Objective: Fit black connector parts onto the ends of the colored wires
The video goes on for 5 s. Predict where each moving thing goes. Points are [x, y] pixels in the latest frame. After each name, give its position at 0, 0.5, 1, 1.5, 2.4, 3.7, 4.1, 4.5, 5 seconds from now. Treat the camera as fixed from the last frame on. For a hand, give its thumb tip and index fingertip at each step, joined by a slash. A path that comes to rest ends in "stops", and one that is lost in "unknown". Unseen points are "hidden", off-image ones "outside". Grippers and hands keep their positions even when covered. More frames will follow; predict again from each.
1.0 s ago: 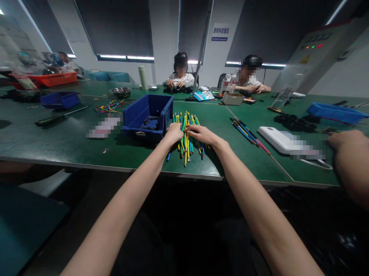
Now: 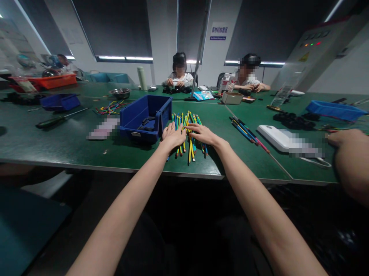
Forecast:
left hand: [185, 131]/[181, 125] [182, 130]/[182, 126] [177, 124]/[177, 118] unknown
right hand: [190, 134]/[184, 128] [190, 133]/[185, 126] [188, 133]/[184, 129] [190, 131]/[190, 125] [192, 130]/[192, 123] [202, 123]/[197, 125] stops

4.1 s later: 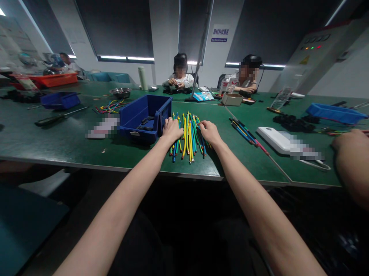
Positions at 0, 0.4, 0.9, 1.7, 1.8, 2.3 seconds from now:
left hand: [182, 129]/[178, 126] [182, 129]/[179, 128] [181, 129]/[179, 128] [180, 124]/[182, 126] [181, 125]/[184, 128] [191, 129]/[185, 132]
right hand: [201, 125]/[197, 126] [201, 125]/[197, 126] [201, 125]/[197, 126] [200, 126]/[197, 127] [199, 127]/[196, 127] [195, 129]/[195, 127]

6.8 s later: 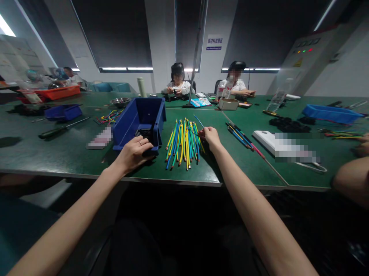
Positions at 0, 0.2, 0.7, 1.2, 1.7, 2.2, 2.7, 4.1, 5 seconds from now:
large blue plastic bin: [140, 125] [145, 130] stops
blue wire: [201, 125] [200, 125] [202, 126] [202, 122] [203, 122] [198, 125] [206, 124] [195, 131] [192, 130]
black connector sleeve: hidden hidden hidden hidden [154, 133] [147, 119] hidden [188, 131] [185, 130]
left hand: [154, 154]/[152, 151] [156, 156]/[156, 150] [158, 136]/[156, 137] [157, 142]/[156, 141] [154, 133]/[152, 134] [147, 113]/[149, 117] [198, 127]/[195, 129] [186, 133]/[189, 133] [183, 132]/[187, 131]
right hand: [204, 129]/[201, 131] [204, 130]/[201, 131] [205, 130]/[203, 131] [206, 127]/[205, 128] [206, 128]/[204, 129] [204, 128]/[202, 130] [212, 126]/[210, 132] [202, 129]/[205, 136] [201, 125]/[203, 135]

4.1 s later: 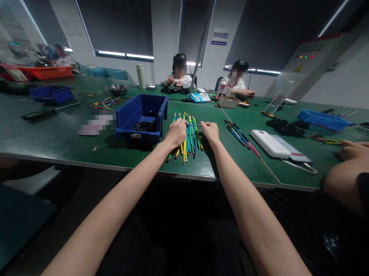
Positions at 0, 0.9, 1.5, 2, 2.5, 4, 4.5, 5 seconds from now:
right hand: [202, 123]/[204, 131] [200, 119]/[201, 129] [200, 118]/[201, 128] [193, 124]/[196, 126] [196, 124]/[197, 127] [192, 127]/[189, 125] [190, 128]/[186, 125] [192, 129]/[188, 122]

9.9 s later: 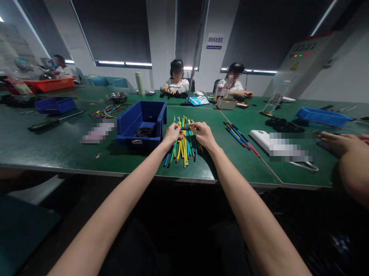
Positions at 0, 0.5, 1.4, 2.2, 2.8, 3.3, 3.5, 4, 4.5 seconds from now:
blue wire: [186, 129] [187, 129] [187, 129] [186, 129] [188, 129] [196, 128] [204, 129] [209, 132] [210, 132]
black connector sleeve: [186, 129] [187, 129] [187, 129] [186, 129] [187, 129] [195, 127] [201, 127] [206, 130] [207, 129]
right hand: [192, 129]/[187, 127] [192, 129]/[187, 128] [193, 130]/[192, 129] [190, 130]/[190, 129] [193, 131]/[190, 129] [202, 130]/[197, 125] [207, 132]/[203, 126] [211, 135]/[210, 129] [212, 134]/[213, 132]

